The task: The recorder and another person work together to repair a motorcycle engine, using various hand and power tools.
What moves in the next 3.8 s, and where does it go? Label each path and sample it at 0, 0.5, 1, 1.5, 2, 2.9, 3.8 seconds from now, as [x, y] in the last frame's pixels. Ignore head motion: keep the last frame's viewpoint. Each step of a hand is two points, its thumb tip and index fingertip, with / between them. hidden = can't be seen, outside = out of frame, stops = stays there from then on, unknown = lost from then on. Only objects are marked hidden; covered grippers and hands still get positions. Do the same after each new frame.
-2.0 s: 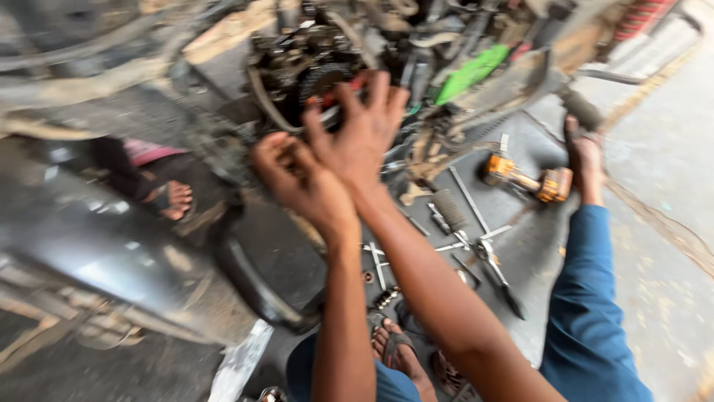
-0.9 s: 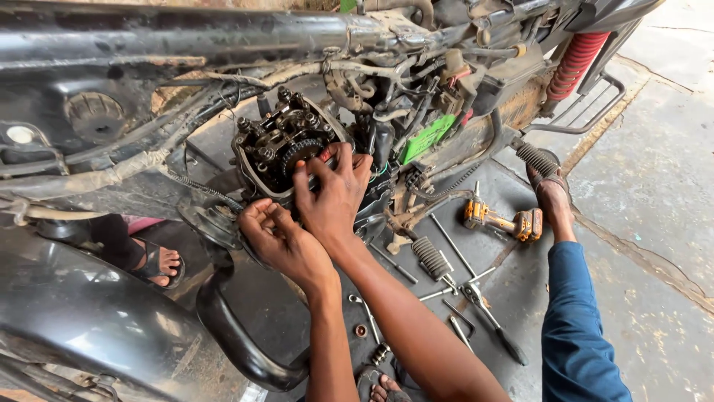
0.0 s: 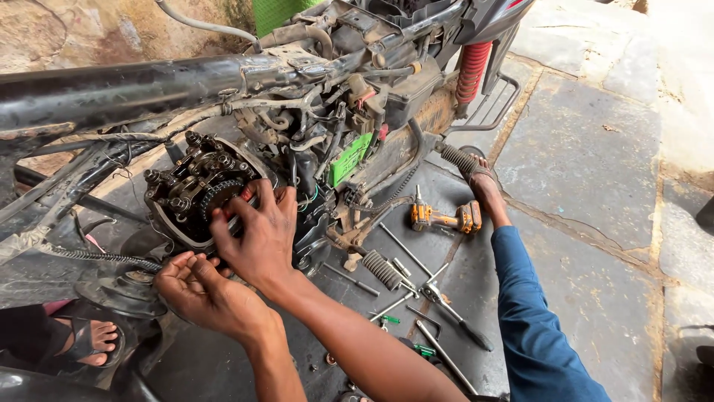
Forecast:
left hand: [199, 262]/[193, 258] [194, 262]/[194, 258] [194, 262]/[195, 259] [211, 265]/[211, 259] [206, 267]/[211, 259] [205, 270]/[211, 262] [202, 266]/[210, 265]
right hand: [217, 214]/[230, 214] [214, 212]/[231, 213] [222, 210]/[230, 212] [233, 223]/[241, 218] [232, 216]/[242, 220] stops

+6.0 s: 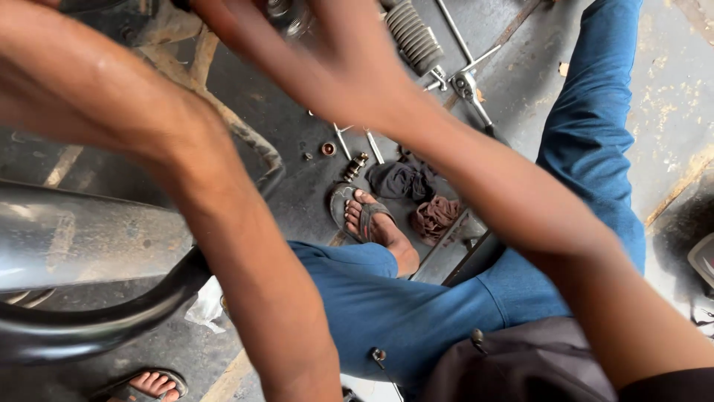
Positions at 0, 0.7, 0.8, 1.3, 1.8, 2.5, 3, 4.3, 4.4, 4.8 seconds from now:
long L-shaped steel socket wrench: [456, 165] [456, 165] [456, 165] [456, 165] [456, 165] [456, 165] [427, 175] [519, 107] [517, 104] [506, 108]
dark grey rag: [402, 180] [383, 172] [383, 174] [412, 161] [383, 174] [400, 189] [397, 198] [418, 172] [415, 165] [429, 157]
left hand: outside/[49, 31] [191, 86]/[217, 109] [244, 98]/[260, 123] [370, 154]/[372, 160] [378, 150]/[363, 155] [387, 172]/[368, 164] [388, 163]/[380, 163] [416, 128]/[408, 137] [416, 129]/[405, 138] [439, 150]/[429, 142]

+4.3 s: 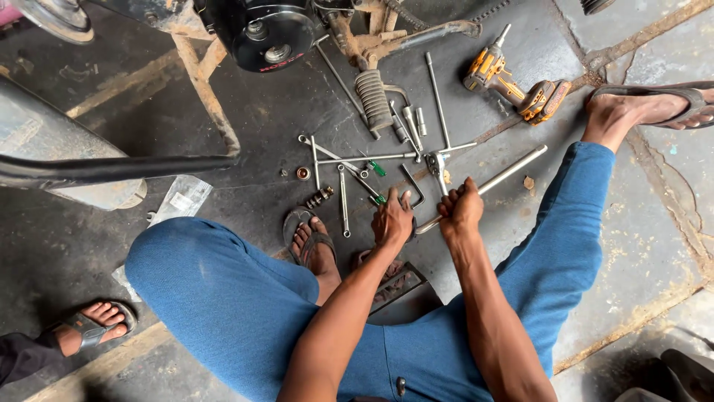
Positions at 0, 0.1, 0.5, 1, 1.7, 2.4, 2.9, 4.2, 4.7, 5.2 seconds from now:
long L-shaped steel socket wrench: [483, 189] [483, 187] [483, 191] [508, 183] outside [324, 67] [227, 79] [317, 30] [416, 51] [405, 61]
dark grey rag: [398, 229] [398, 223] [410, 217] [379, 255] [371, 280] stops
left hand: [409, 193]/[402, 200] [409, 194]/[399, 200] [422, 217]/[417, 208] [395, 221]/[374, 217] [235, 92]/[271, 101] [312, 125]/[323, 129] [312, 113]/[327, 105] [316, 111]/[327, 114] [326, 109]/[331, 115] [306, 112]/[307, 114]
right hand: [470, 177]/[466, 197] [472, 176]/[466, 195] [480, 175]/[478, 195] [498, 166]/[497, 188] outside [271, 0]/[299, 74] [140, 36]/[184, 91] outside/[296, 29] outside/[461, 23] outside

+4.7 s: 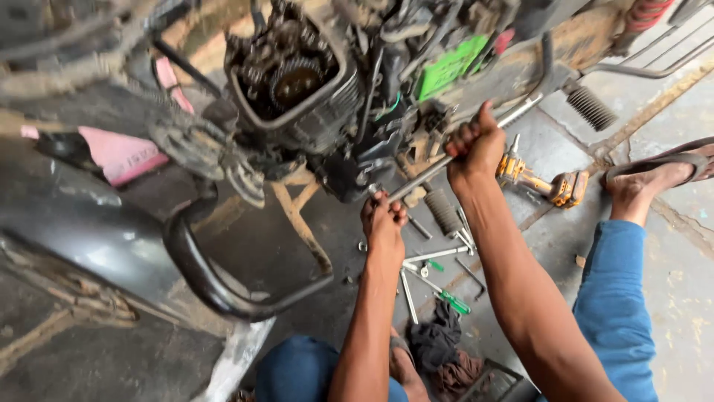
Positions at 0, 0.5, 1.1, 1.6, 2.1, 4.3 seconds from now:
orange cordless impact driver: [541, 183] [541, 183] [541, 183] [541, 183] [541, 183] [406, 214]
long L-shaped steel socket wrench: [460, 152] [444, 162] [427, 172] [425, 180] [407, 184] [368, 197]
left hand: [382, 194]/[387, 198] [367, 198]/[367, 199] [353, 195]/[354, 200] [363, 197]/[359, 198] [406, 209]/[400, 195] [457, 216]/[453, 184]
right hand: [494, 103]/[484, 132] [522, 96]/[518, 97] [512, 126]/[514, 126] [494, 144]/[499, 141] [462, 159]/[458, 160] [389, 229]/[384, 182]

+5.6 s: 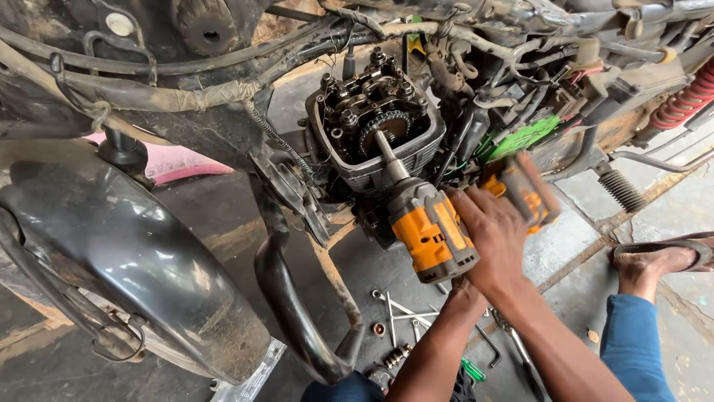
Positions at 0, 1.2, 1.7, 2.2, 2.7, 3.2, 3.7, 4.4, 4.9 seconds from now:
orange cordless impact driver: [457, 223] [454, 223] [485, 238] [636, 352] [570, 360] [564, 359] [559, 354] [569, 333] [420, 243]
long L-shaped steel socket wrench: hidden hidden [414, 250] [431, 253] [447, 235] [458, 234] [468, 225] [308, 279] [317, 286]
left hand: [489, 240]/[476, 230] [490, 231]/[477, 219] [500, 250]/[486, 219] [472, 246]/[471, 236] [500, 229]/[480, 234] [521, 225]/[494, 230] [526, 222]/[508, 222] [278, 252]/[292, 281] [268, 265]/[287, 289]
right hand: [450, 223]/[451, 197] [444, 224]/[451, 192] [470, 244]/[479, 206] [590, 331]/[609, 323] [541, 341]/[541, 343] [535, 340]/[538, 338] [531, 336]/[532, 333] [531, 319]/[540, 306] [412, 249]/[419, 203]

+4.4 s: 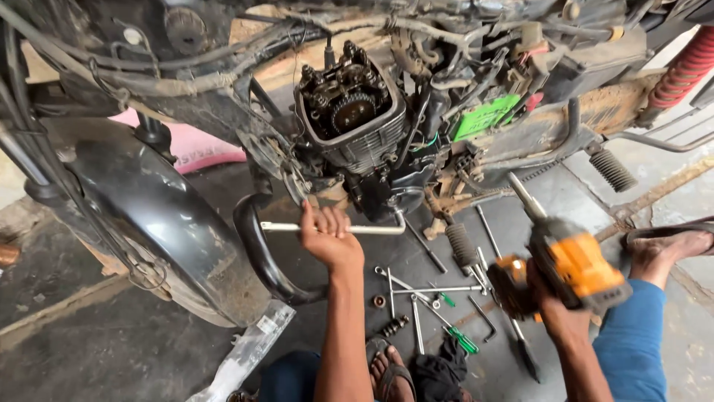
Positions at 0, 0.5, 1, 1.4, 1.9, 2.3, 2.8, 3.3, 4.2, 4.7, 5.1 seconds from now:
orange cordless impact driver: [563, 271] [431, 188] [425, 182] [423, 183] [424, 181] [426, 181] [484, 223] [531, 336] [523, 366] [513, 363] [517, 360]
long L-shaped steel socket wrench: [332, 229] [340, 236] [342, 238] [343, 237] [344, 237] [345, 239] [341, 240] [340, 234] [336, 218] [340, 215] [343, 214]
left hand: [308, 205]/[319, 230] [299, 218]/[314, 238] [298, 219]/[316, 241] [296, 219]/[317, 243] [295, 222]/[316, 241] [299, 222]/[318, 242] [294, 221]/[313, 246] [308, 213]/[329, 240] [312, 185]/[329, 224] [319, 183]/[334, 222] [315, 181]/[334, 218]
right hand: [534, 270]/[543, 260] [422, 202]/[428, 162] [416, 187]/[422, 164] [411, 189]/[418, 178] [414, 185]/[417, 165] [417, 182]/[417, 161] [481, 227]/[492, 194] [519, 343]/[533, 345] [509, 362]/[526, 361] [499, 367]/[518, 362] [503, 365]/[528, 358]

